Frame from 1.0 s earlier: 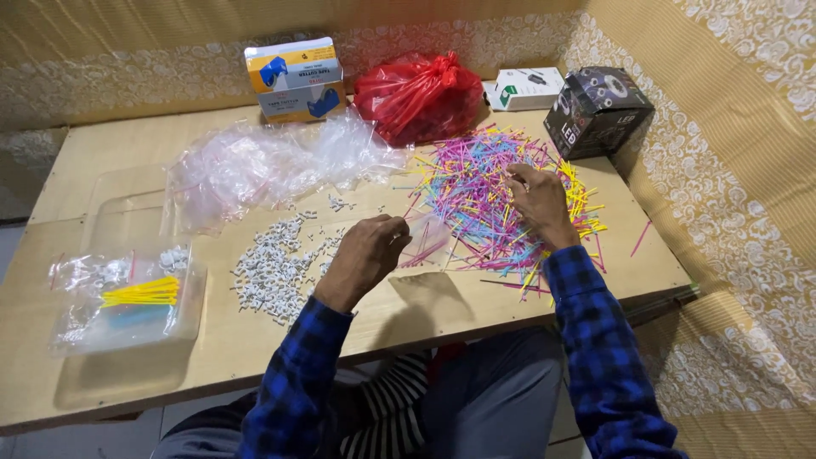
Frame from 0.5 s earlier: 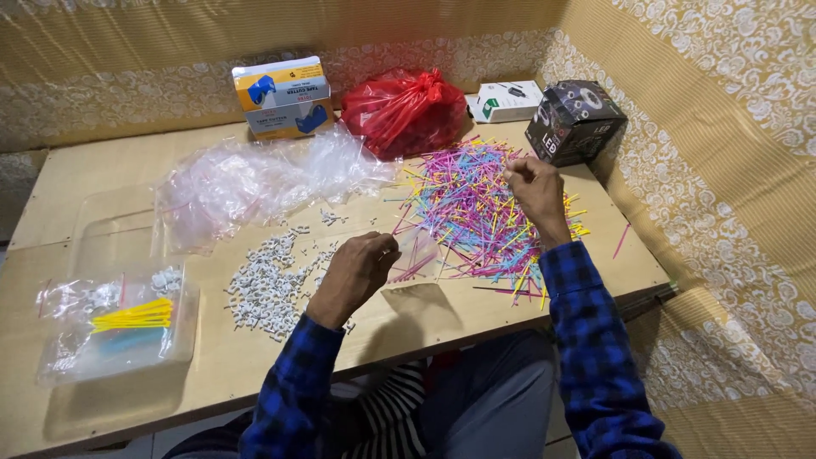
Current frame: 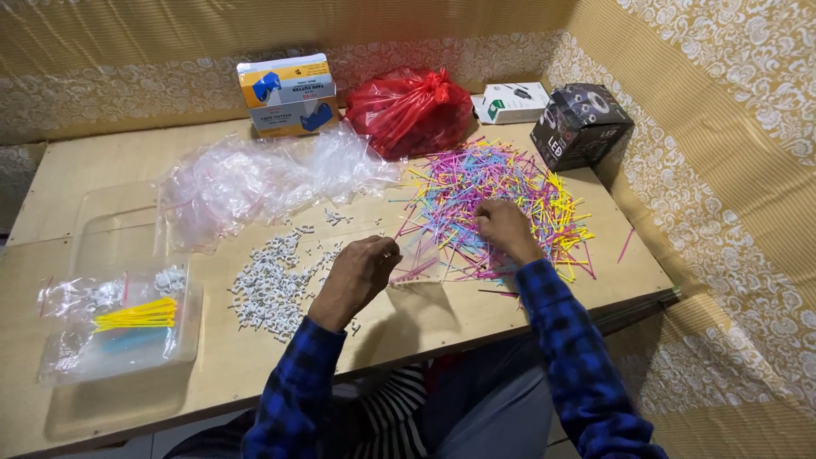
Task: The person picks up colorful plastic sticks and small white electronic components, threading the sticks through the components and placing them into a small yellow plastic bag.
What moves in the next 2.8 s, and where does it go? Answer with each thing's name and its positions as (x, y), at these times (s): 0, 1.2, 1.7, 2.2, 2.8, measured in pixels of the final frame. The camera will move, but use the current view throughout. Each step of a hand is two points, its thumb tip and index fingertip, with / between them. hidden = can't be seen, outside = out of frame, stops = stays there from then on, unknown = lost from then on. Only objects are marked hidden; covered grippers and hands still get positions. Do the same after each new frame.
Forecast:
pink plastic stick: hidden (475, 204) (429, 216) (411, 230) (405, 232)
right hand: (477, 220)/(475, 218) (482, 211)/(481, 200) (437, 220)/(439, 211) (428, 247)/(422, 242) (416, 240)/(413, 224)

